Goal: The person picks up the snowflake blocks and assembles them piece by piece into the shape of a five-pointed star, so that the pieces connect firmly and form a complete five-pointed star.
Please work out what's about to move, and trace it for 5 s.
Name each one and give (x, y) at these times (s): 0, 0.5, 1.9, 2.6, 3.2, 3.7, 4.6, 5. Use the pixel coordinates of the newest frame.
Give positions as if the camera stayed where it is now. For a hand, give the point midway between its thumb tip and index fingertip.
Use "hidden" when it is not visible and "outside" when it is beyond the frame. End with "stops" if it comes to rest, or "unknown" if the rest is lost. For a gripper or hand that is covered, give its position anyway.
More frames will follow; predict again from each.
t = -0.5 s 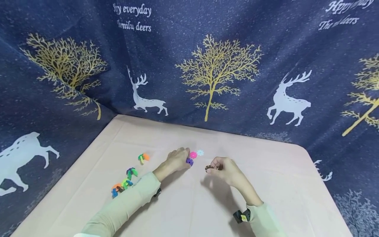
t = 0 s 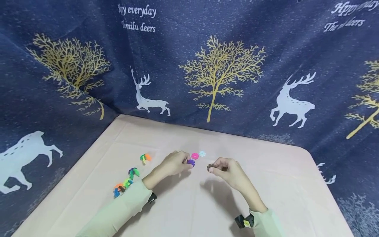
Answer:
purple snowflake block: (191, 162) (193, 166) (195, 173) (179, 172) (178, 172) (176, 175) (182, 171) (184, 170)
brown snowflake block: (211, 167) (206, 167) (203, 172) (188, 168) (184, 169) (184, 172) (187, 163) (189, 162)
blue snowflake block: hidden hidden hidden (185, 165) (187, 164) (188, 164) (195, 160) (199, 162)
left hand: (190, 167) (190, 169) (195, 175) (178, 174) (178, 175) (176, 173) (179, 173) (182, 172)
right hand: (210, 171) (207, 170) (203, 172) (195, 157) (189, 163) (188, 165) (197, 164) (201, 166)

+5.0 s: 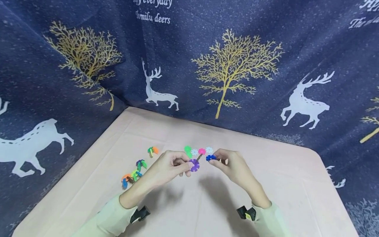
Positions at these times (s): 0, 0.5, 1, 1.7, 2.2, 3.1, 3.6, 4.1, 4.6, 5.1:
purple snowflake block: (194, 165) (200, 162) (206, 164) (209, 167) (200, 167) (188, 178) (186, 177) (189, 176) (192, 175) (195, 173)
brown snowflake block: (199, 157) (204, 154) (212, 156) (216, 159) (206, 159) (195, 173) (194, 173) (198, 172) (201, 174) (204, 173)
blue snowflake block: (210, 158) (212, 161) (217, 162) (220, 165) (208, 166) (196, 179) (195, 179) (197, 177) (200, 179) (202, 178)
white snowflake block: (210, 150) (210, 150) (210, 150) (210, 150) (210, 150) (210, 150) (208, 149) (210, 149) (215, 152) (223, 153)
left hand: (191, 168) (197, 163) (204, 165) (206, 170) (197, 168) (187, 181) (186, 180) (189, 178) (192, 178) (195, 176)
right hand: (210, 162) (213, 165) (215, 166) (217, 169) (212, 164) (208, 145) (207, 150) (210, 151) (215, 153) (223, 156)

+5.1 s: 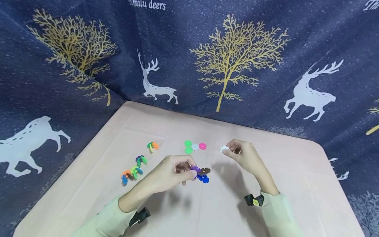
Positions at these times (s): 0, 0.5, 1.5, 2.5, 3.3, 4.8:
purple snowflake block: (195, 171) (194, 168) (197, 169) (188, 171) (182, 178) (182, 186)
brown snowflake block: (205, 171) (204, 169) (205, 171) (197, 172) (190, 180) (190, 189)
blue snowflake block: (203, 178) (202, 176) (204, 179) (196, 180) (188, 187) (188, 196)
white snowflake block: (224, 149) (224, 159) (215, 170) (205, 169) (196, 176) (198, 189)
left hand: (195, 174) (195, 171) (198, 172) (189, 175) (183, 182) (183, 190)
right hand: (225, 152) (224, 162) (216, 173) (207, 172) (189, 144) (160, 148)

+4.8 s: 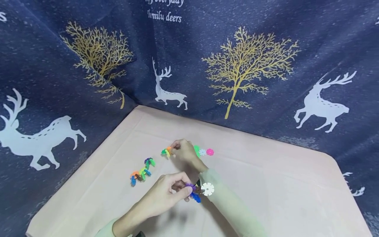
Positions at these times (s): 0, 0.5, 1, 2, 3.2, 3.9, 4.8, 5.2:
purple snowflake block: (190, 188) (192, 187) (192, 179) (196, 183) (196, 179) (198, 178) (203, 181) (204, 179)
brown snowflake block: (198, 191) (199, 189) (200, 183) (204, 181) (205, 181) (206, 178) (211, 182) (212, 179)
blue snowflake block: (195, 197) (196, 196) (196, 189) (203, 187) hidden hidden hidden hidden
white snowflake block: (207, 189) (208, 189) (208, 185) (211, 178) (214, 182) (215, 180) (220, 183) (221, 179)
green, yellow and orange block cluster: (166, 152) (181, 146) (200, 146) (230, 169) (225, 168) (225, 168) (233, 171) (234, 169)
left hand: (191, 191) (191, 188) (192, 181) (204, 179) (211, 185) (212, 184) (218, 188) (220, 184)
right hand: (169, 151) (182, 146) (203, 145) (231, 163) (225, 166) (227, 164) (234, 166) (237, 166)

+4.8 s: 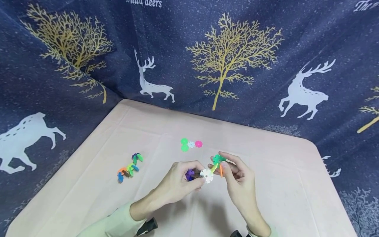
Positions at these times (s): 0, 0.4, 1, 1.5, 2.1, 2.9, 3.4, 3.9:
purple snowflake block: (190, 175) (191, 172) (190, 175) (192, 195) (194, 200) (175, 205) (172, 206) (170, 206)
brown snowflake block: (198, 176) (199, 172) (199, 181) (199, 189) (199, 193) (181, 196) (178, 198) (176, 199)
blue snowflake block: hidden hidden hidden (203, 196) (204, 199) (185, 203) (181, 204) (179, 205)
white snowflake block: (207, 176) (208, 172) (207, 171) (207, 182) (204, 184) (187, 189) (182, 190) (181, 191)
green, yellow and orange block cluster: (218, 164) (219, 162) (214, 158) (207, 165) (202, 167) (186, 173) (181, 174) (181, 176)
left hand: (205, 180) (207, 177) (206, 178) (204, 174) (199, 171) (184, 174) (180, 173) (178, 175)
right hand: (221, 159) (223, 158) (217, 152) (209, 159) (206, 157) (201, 136) (196, 144) (200, 148)

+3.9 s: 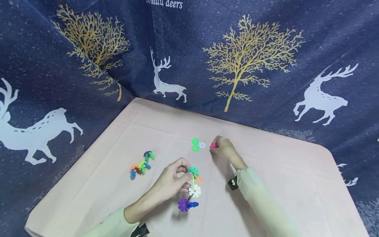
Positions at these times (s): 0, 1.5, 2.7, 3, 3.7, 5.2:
purple snowflake block: (184, 205) (211, 199) (220, 207) (220, 207) (211, 212) (194, 226)
brown snowflake block: (189, 198) (212, 191) (222, 197) (222, 198) (212, 201) (196, 215)
blue snowflake block: (193, 205) (218, 196) (229, 202) (228, 203) (219, 206) (203, 220)
white snowflake block: (195, 191) (214, 182) (223, 187) (223, 189) (212, 190) (197, 204)
green, yellow and orange block cluster: (195, 176) (207, 169) (214, 173) (215, 174) (205, 175) (191, 188)
pink snowflake block: (214, 146) (231, 161) (234, 175) (234, 176) (221, 175) (207, 188)
left hand: (191, 174) (204, 167) (210, 172) (211, 175) (201, 175) (187, 187)
right hand: (212, 149) (227, 163) (229, 175) (230, 178) (220, 171) (156, 153)

